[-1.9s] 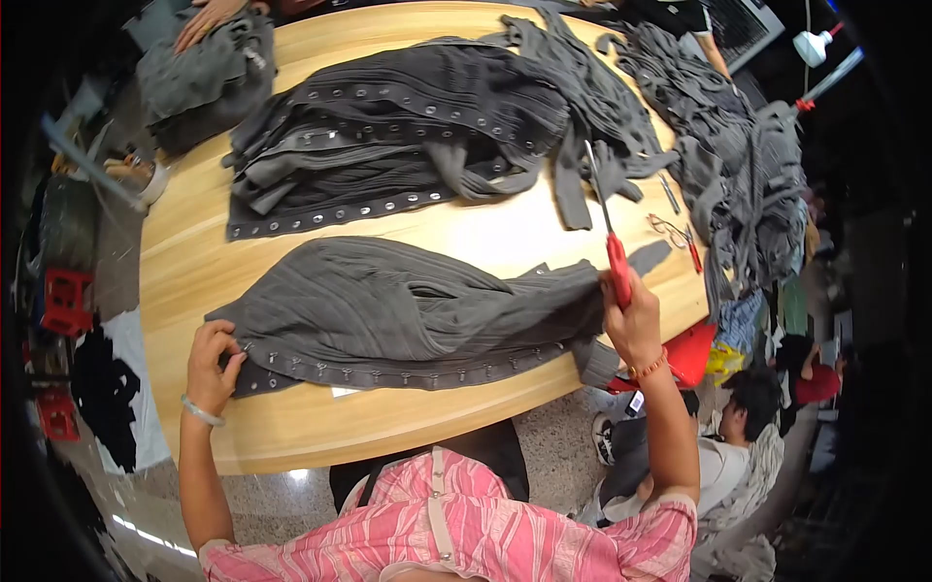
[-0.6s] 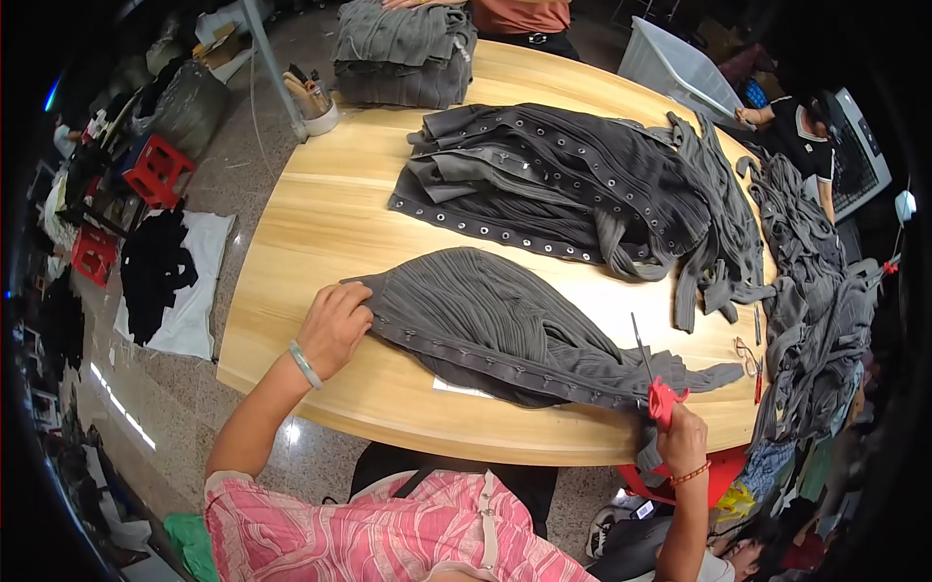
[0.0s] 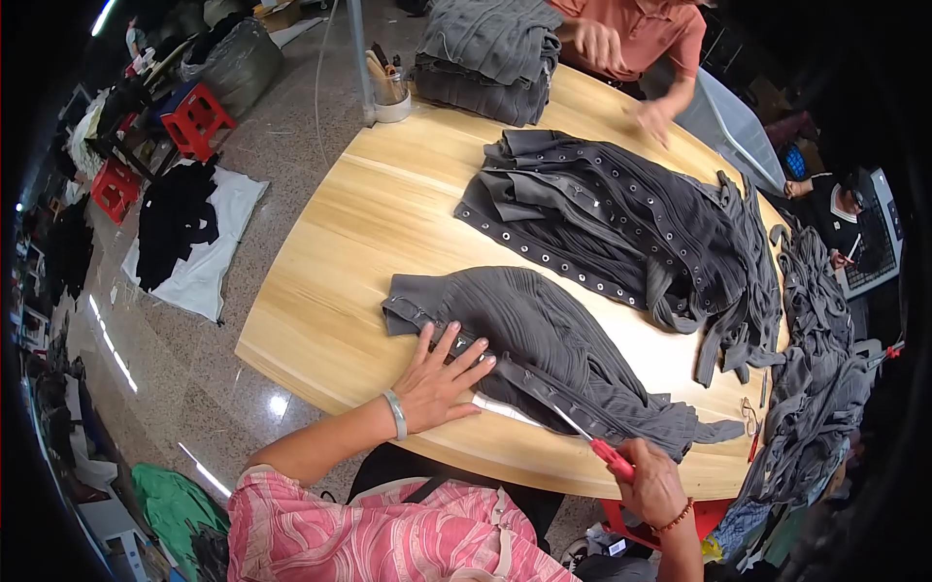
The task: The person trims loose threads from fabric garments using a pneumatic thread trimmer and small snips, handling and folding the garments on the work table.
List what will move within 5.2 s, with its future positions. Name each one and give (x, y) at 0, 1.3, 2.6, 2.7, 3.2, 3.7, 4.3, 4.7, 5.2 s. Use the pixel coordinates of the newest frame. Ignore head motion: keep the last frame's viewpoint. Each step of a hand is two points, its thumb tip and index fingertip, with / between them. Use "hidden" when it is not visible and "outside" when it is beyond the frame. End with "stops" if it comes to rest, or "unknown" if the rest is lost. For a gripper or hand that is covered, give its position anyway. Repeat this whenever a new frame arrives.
red air gun with metal nozzle: (612, 458) (632, 483) (715, 432) (713, 454) (690, 496) (680, 497) (652, 475) (694, 512) (661, 508)
gray ribbed cardigan with hooks: (532, 346) (586, 355) (596, 385) (586, 385) (577, 375) (581, 370) (534, 353) (523, 339) (568, 363)
left hand: (474, 412)/(491, 362) (538, 409)/(560, 396) (601, 451)/(645, 434) (630, 463)/(671, 443) (641, 462)/(671, 444) (659, 365)/(670, 363) (642, 456)/(675, 433) (641, 455)/(674, 427) (485, 377)/(507, 288)
right hand: (622, 470)/(626, 451) (636, 502)/(646, 488) (704, 449)/(716, 442) (706, 467)/(715, 460) (686, 512)/(694, 507) (677, 516)/(686, 508) (657, 491)/(668, 483) (682, 528)/(694, 523) (653, 523)/(662, 506)

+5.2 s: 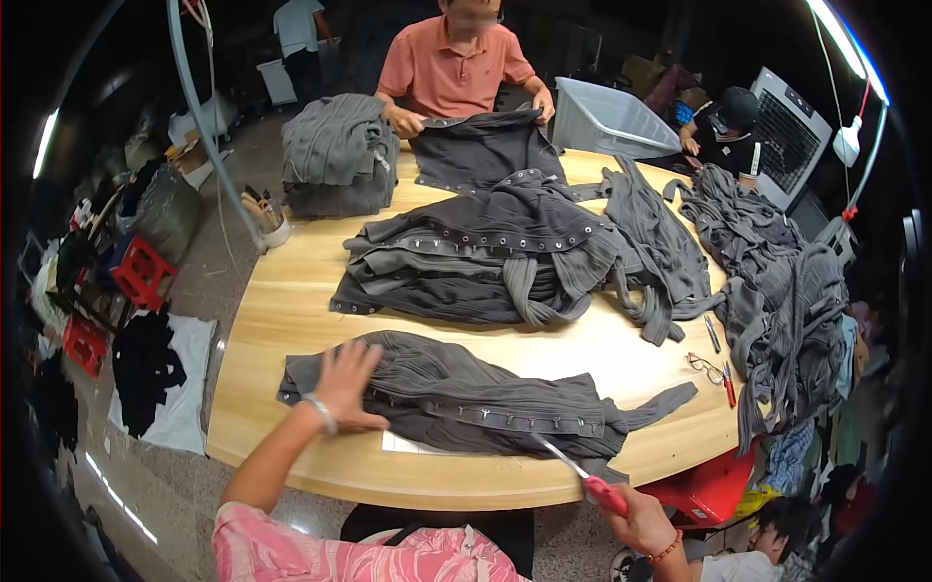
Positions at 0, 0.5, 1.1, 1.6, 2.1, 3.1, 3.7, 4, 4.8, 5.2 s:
red air gun with metal nozzle: (604, 495) (661, 379) (694, 250) (726, 300) (687, 281) (812, 117) (758, 334) (726, 367) (578, 423) (640, 385)
gray ribbed cardigan with hooks: (451, 393) (472, 408) (589, 188) (531, 247) (533, 245) (480, 227) stops
gray ribbed cardigan with hooks: (658, 240) (658, 240) (658, 240) (658, 240) (661, 230) (741, 231) (678, 283) (597, 285) (446, 391) (440, 388)
left hand: (383, 424)/(374, 348) (374, 444)/(387, 383) (420, 175)/(429, 145) (395, 248)/(400, 221) (396, 256)/(399, 225) (482, 266)/(496, 195) (706, 256)/(705, 250) (545, 276)/(557, 186) (333, 401)/(339, 378) (308, 387)/(315, 378)
right hand: (601, 511)/(606, 493) (479, 466)/(470, 437) (692, 253)/(697, 258) (714, 304)/(711, 316) (683, 294)/(686, 297) (794, 137)/(787, 149) (719, 371)/(745, 330) (701, 398)/(727, 377) (570, 454)/(585, 434) (625, 408)/(619, 402)

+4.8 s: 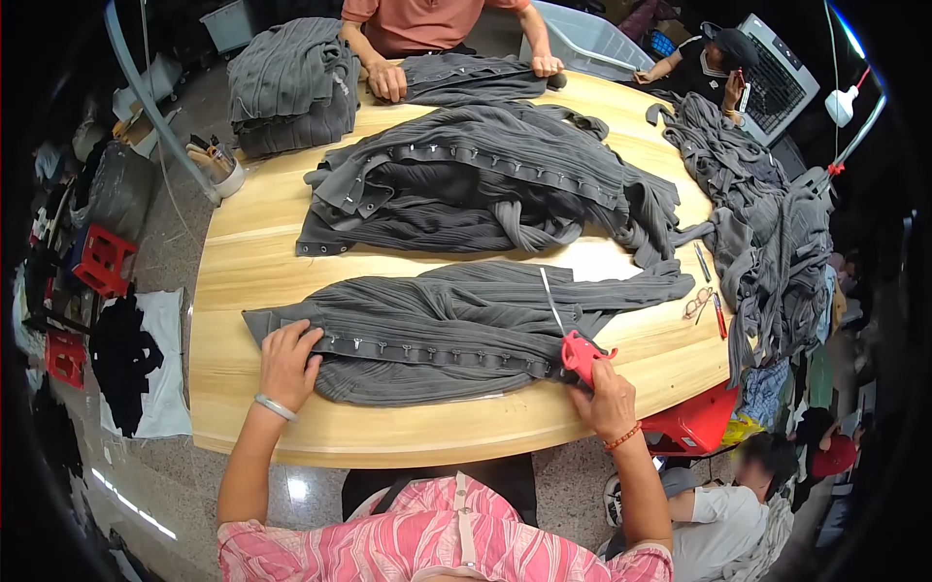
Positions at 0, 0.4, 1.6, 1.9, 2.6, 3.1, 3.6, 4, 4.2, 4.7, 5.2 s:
red air gun with metal nozzle: (581, 356) (648, 317) (503, 315) (503, 316) (558, 301) (518, 341) (492, 379) (377, 363) (446, 366) (522, 382) (558, 397)
gray ribbed cardigan with hooks: (437, 332) (429, 329) (414, 323) (408, 319) (403, 326) (361, 332) (348, 331) (351, 323) (362, 326) (408, 317) (443, 316)
left hand: (314, 360)/(317, 333) (284, 350)/(291, 340) (353, 344)/(358, 331) (337, 337)/(340, 330) (401, 395)/(390, 344) (349, 394)/(331, 347) (378, 402)/(362, 347) (376, 399)/(361, 347) (362, 376)/(356, 344) (402, 347)/(423, 331) (464, 344)/(485, 322)
right hand: (575, 390)/(589, 368) (632, 341)/(627, 335) (511, 339)/(523, 333) (511, 339)/(522, 331) (560, 333)/(570, 315) (530, 368)/(531, 333) (501, 391)/(497, 377) (394, 376)/(396, 356) (455, 377)/(461, 362) (534, 397)/(538, 378) (572, 409)/(575, 392)

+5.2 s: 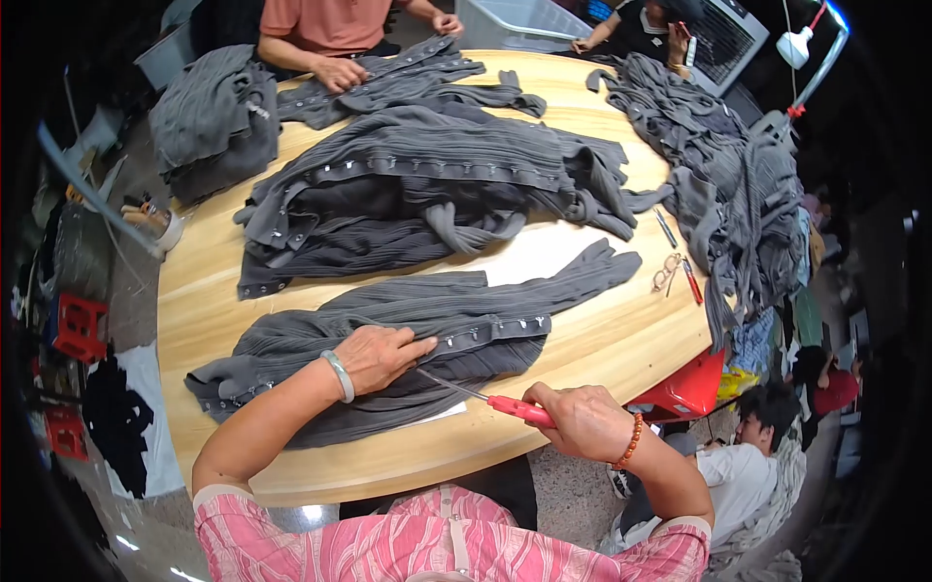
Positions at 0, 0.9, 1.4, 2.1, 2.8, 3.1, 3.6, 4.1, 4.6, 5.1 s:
red air gun with metal nozzle: (518, 410) (576, 408) (605, 417) (624, 431) (563, 430) (518, 436) (498, 436) (437, 487) (506, 325) (556, 187)
gray ribbed cardigan with hooks: (386, 342) (385, 345) (397, 337) (375, 334) (370, 348) (373, 341) (372, 343) (368, 345) (338, 220) (438, 142)
left hand: (414, 366)/(431, 340) (459, 354)/(499, 336) (523, 357)/(528, 347) (525, 372)/(542, 352) (270, 397)/(257, 372) (236, 392)/(233, 387) (223, 419)/(192, 365) (202, 420)/(183, 386) (29, 313)/(48, 247) (281, 157)/(275, 143)
right hand: (535, 421)/(537, 401) (589, 422)/(596, 409) (614, 436)/(616, 417) (629, 445)/(635, 433) (562, 447)/(562, 425) (522, 454)/(519, 431) (506, 448)/(506, 426) (456, 500)/(434, 477) (512, 347)/(490, 306) (570, 210)/(563, 186)

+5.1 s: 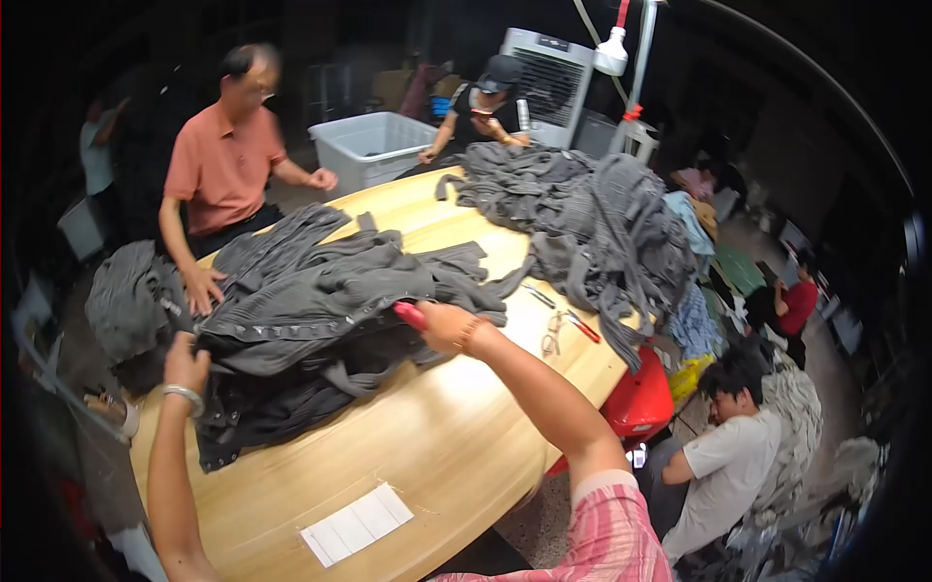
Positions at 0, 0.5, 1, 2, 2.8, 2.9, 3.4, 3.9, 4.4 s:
red air gun with metal nozzle: (411, 316) (470, 302) (416, 392) outside outside outside outside outside hidden
gray ribbed cardigan with hooks: (320, 303) (330, 308) (286, 336) stops
left hand: (199, 351)/(192, 339) (219, 398)/(200, 364) (450, 555)/(415, 498) unknown
right hand: (427, 330)/(418, 312) (479, 320)/(479, 310) (386, 415)/(383, 378) (343, 530)/(331, 518) (347, 516)/(342, 511) (347, 516)/(342, 511) (343, 513)/(339, 510) (350, 510)/(345, 507) (350, 514)/(346, 513)

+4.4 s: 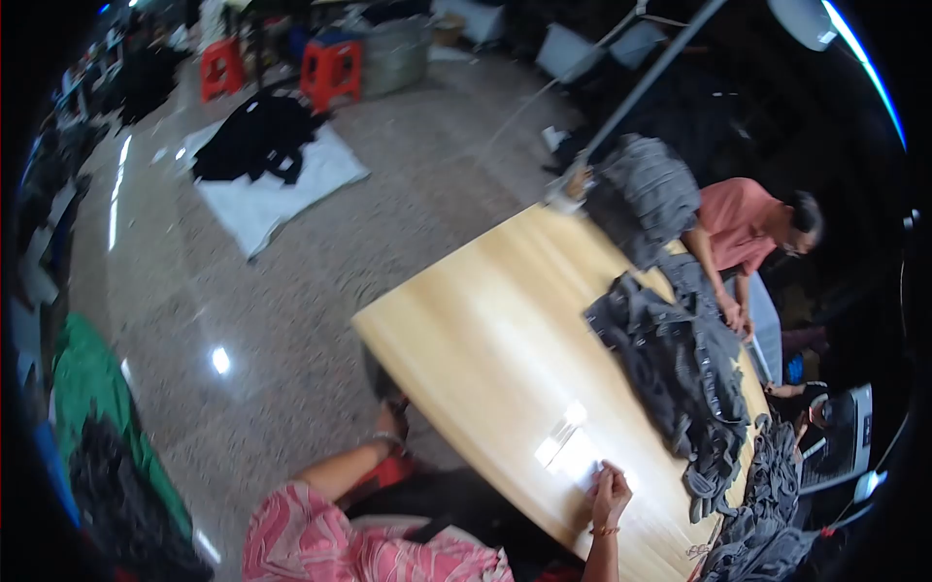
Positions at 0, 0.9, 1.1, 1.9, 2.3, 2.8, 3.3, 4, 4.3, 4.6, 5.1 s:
left hand: (397, 412)/(393, 408) (444, 341)/(438, 337) (446, 344)/(440, 339) (453, 352)/(445, 345) (481, 353)/(476, 343) (558, 470)/(564, 455) (506, 564)/(515, 547) unknown
right hand: (607, 469)/(601, 464) (615, 456)/(611, 449) (598, 472)/(598, 465) (597, 464)/(597, 454) (603, 463)/(605, 451) (666, 543)/(670, 526) unknown

